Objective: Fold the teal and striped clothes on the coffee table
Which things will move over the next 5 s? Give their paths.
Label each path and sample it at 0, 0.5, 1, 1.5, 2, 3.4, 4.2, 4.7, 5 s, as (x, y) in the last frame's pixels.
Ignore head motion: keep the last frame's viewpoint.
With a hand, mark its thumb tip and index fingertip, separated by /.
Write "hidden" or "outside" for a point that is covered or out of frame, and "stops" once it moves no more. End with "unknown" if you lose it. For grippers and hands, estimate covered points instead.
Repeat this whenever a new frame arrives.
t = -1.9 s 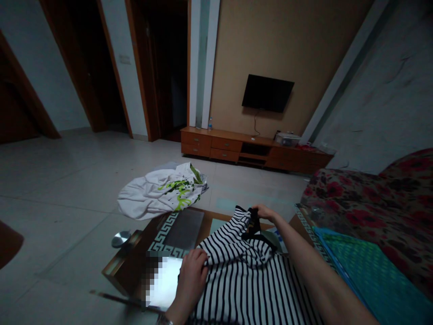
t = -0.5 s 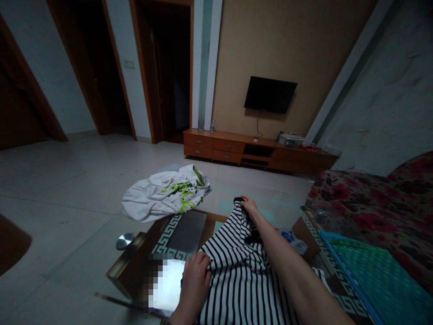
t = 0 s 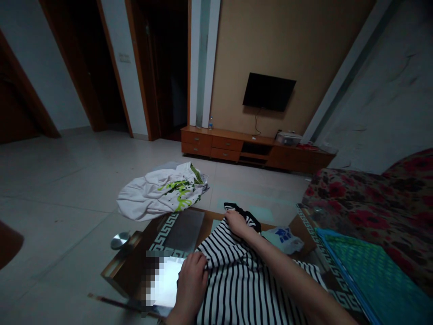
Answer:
black and white striped shirt: (240, 275) (241, 280) (246, 284) (252, 290) (249, 288) (251, 293) (229, 270) (228, 269) (239, 269)
left hand: (200, 272)/(209, 265) (198, 276)/(206, 269) (199, 276)/(206, 269) (199, 277)/(206, 271) (200, 277)/(206, 270) (201, 264)/(205, 264) (185, 265)/(185, 271) (182, 264)/(185, 260) (197, 255)/(205, 243)
right hand: (229, 220)/(223, 218) (244, 213)/(238, 210) (247, 226)/(240, 227) (289, 250)/(283, 245) (272, 238)/(271, 238) (278, 215)/(273, 211) (221, 209)/(221, 206) (226, 199)/(227, 198) (249, 221)/(251, 226)

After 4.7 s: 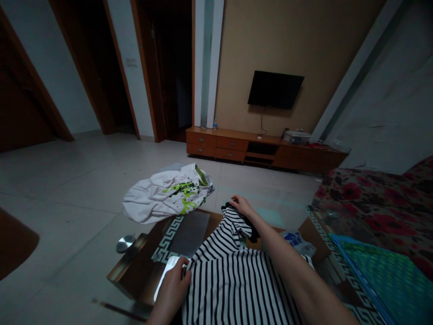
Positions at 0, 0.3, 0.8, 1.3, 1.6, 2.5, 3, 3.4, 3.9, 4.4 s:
black and white striped shirt: (235, 276) (247, 278) (248, 282) (246, 279) (249, 282) (250, 284) (250, 285) (248, 283) (242, 280) (241, 282)
left hand: (186, 270)/(190, 266) (202, 261)/(210, 249) (230, 266)/(233, 246) (230, 265)/(233, 245) (230, 265)/(232, 245) (231, 264)/(232, 245) (231, 264)/(232, 245) (232, 265)/(234, 247) (234, 265)/(233, 246) (234, 264)/(229, 240)
right hand: (232, 202)/(233, 200) (256, 225)/(258, 230) (256, 216)/(253, 214) (245, 224)/(243, 212) (244, 222)/(238, 206) (243, 231)/(232, 218) (256, 222)/(251, 221) (255, 210)/(257, 220) (228, 213)/(227, 207) (226, 214)/(227, 208)

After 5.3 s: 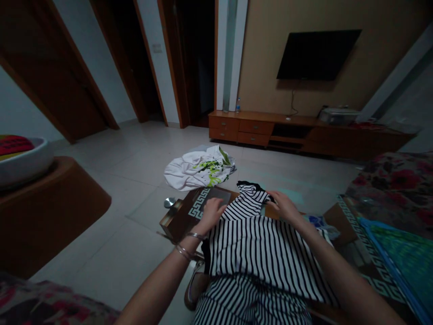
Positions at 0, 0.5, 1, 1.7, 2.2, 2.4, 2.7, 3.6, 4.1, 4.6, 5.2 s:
black and white striped shirt: (256, 244) (262, 251) (257, 247) (246, 245) (249, 246) (249, 246) (250, 246) (255, 245) (258, 248) (259, 251) (270, 246)
left hand: (226, 209)/(224, 205) (210, 226)/(210, 223) (197, 230)/(196, 223) (197, 255)/(197, 244) (204, 244)/(202, 231) (204, 252)/(203, 237) (204, 258)/(203, 241) (194, 230)/(194, 228) (188, 220)/(189, 224) (191, 217)/(194, 220) (232, 226)/(231, 211)

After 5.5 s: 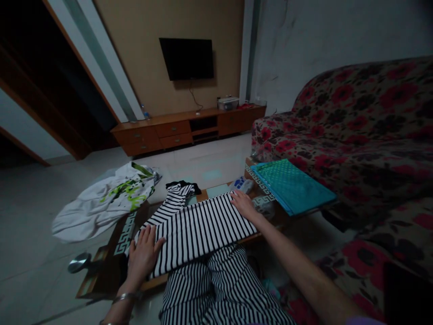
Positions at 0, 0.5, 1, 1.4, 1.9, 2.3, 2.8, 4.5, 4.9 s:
black and white striped shirt: (189, 230) (189, 230) (188, 228) (189, 227) (190, 224) (193, 224) (192, 221) hidden (178, 235)
left hand: (159, 240)/(153, 229) (191, 222)/(191, 211) (191, 220)/(189, 208) (190, 218)/(188, 208) (184, 205)/(187, 207) (183, 204)/(183, 207) (183, 203)/(185, 200) (192, 226)/(187, 214) (192, 225)/(186, 214)
right hand: (230, 203)/(229, 196) (222, 201)/(219, 199) (228, 196)/(227, 194) (230, 194)/(227, 191) (229, 196)/(225, 194) (229, 193)/(229, 193) (228, 189)/(229, 186) unknown

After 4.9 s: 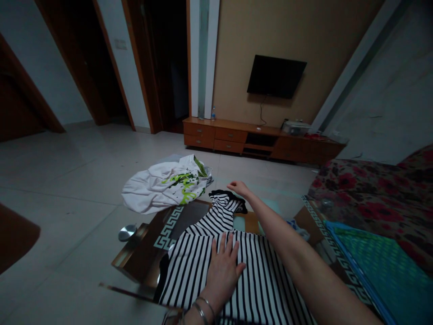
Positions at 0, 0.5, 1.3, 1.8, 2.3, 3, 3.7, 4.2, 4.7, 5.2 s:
black and white striped shirt: (229, 269) (229, 269) (229, 270) (231, 269) (229, 268) (229, 269) (228, 270) (227, 266) (230, 264) (239, 271)
right hand: (227, 188)/(227, 189) (231, 201)/(228, 196) (231, 201)/(230, 196) (246, 204)/(243, 199) (220, 191)/(216, 188) (218, 197)/(213, 192) (220, 194)/(224, 190) (224, 199)/(227, 197) (224, 192)/(225, 189) (220, 204)/(218, 197)

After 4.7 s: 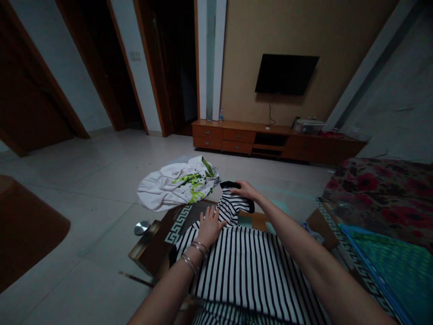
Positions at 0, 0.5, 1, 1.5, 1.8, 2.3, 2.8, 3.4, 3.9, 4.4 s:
black and white striped shirt: (237, 262) (244, 267) (250, 269) (251, 270) (247, 268) (245, 265) (244, 262) (241, 258) stops
left hand: (224, 221)/(219, 210) (221, 261)/(225, 244) (203, 251)/(209, 240) (205, 241)/(210, 226) (206, 239)/(210, 228) (241, 263)/(243, 245) (234, 250)/(234, 235) (223, 239)/(219, 225) (249, 271)/(243, 249) (196, 264)/(188, 247)
right hand: (230, 190)/(232, 188) (226, 202)/(224, 195) (233, 322)/(226, 309) (250, 288)/(242, 273) (267, 277)/(255, 265) (243, 238)/(238, 236) (252, 231)/(246, 227) (293, 236)/(291, 228) (299, 273)/(295, 260) (305, 275)/(301, 262)

